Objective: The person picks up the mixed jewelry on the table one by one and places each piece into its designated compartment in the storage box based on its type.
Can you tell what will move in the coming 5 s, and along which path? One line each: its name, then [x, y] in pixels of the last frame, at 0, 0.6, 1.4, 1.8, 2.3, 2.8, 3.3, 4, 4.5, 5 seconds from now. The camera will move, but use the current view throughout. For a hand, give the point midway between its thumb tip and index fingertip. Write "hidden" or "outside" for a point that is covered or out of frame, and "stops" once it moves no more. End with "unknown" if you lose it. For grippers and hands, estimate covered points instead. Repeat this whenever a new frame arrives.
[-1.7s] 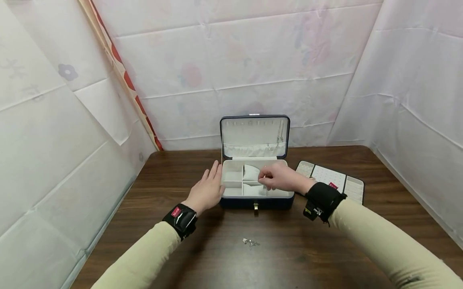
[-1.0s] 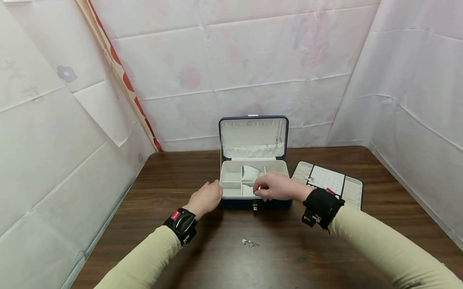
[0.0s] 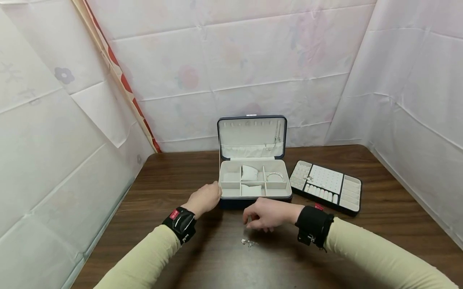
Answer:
right hand: [241, 228] [237, 241] [236, 244] [238, 243] [243, 243] [244, 242] [245, 241] [245, 237] [246, 235] [245, 232]

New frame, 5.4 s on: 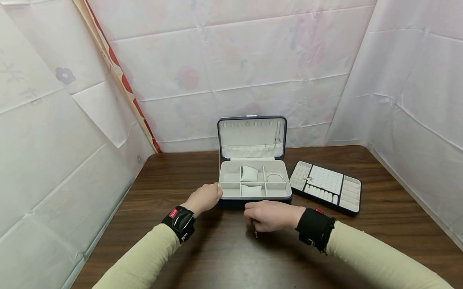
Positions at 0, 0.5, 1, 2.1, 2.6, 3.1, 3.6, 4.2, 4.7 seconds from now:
thin silver pendant necklace: [255, 233] [254, 221] [254, 208] [250, 184] [251, 185] [251, 185] [248, 189] [248, 185] [242, 176]
left hand: [212, 194] [211, 196] [212, 198] [230, 173] [248, 186] [245, 185] [240, 181] [234, 169] [229, 157]
right hand: [246, 225] [248, 214] [247, 199] [244, 175] [244, 172] [244, 171] [245, 171] [251, 174] [254, 180]

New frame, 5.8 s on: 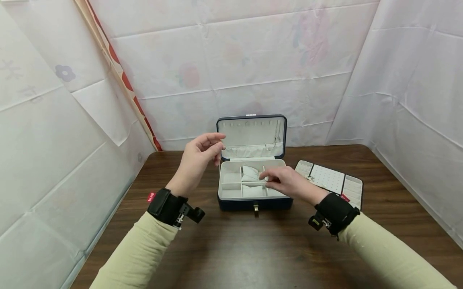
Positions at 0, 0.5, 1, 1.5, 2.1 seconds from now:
left hand: [218, 141] [226, 141] [231, 140] [233, 139] [239, 138]
right hand: [257, 184] [258, 191] [255, 193] [254, 195] [251, 195]

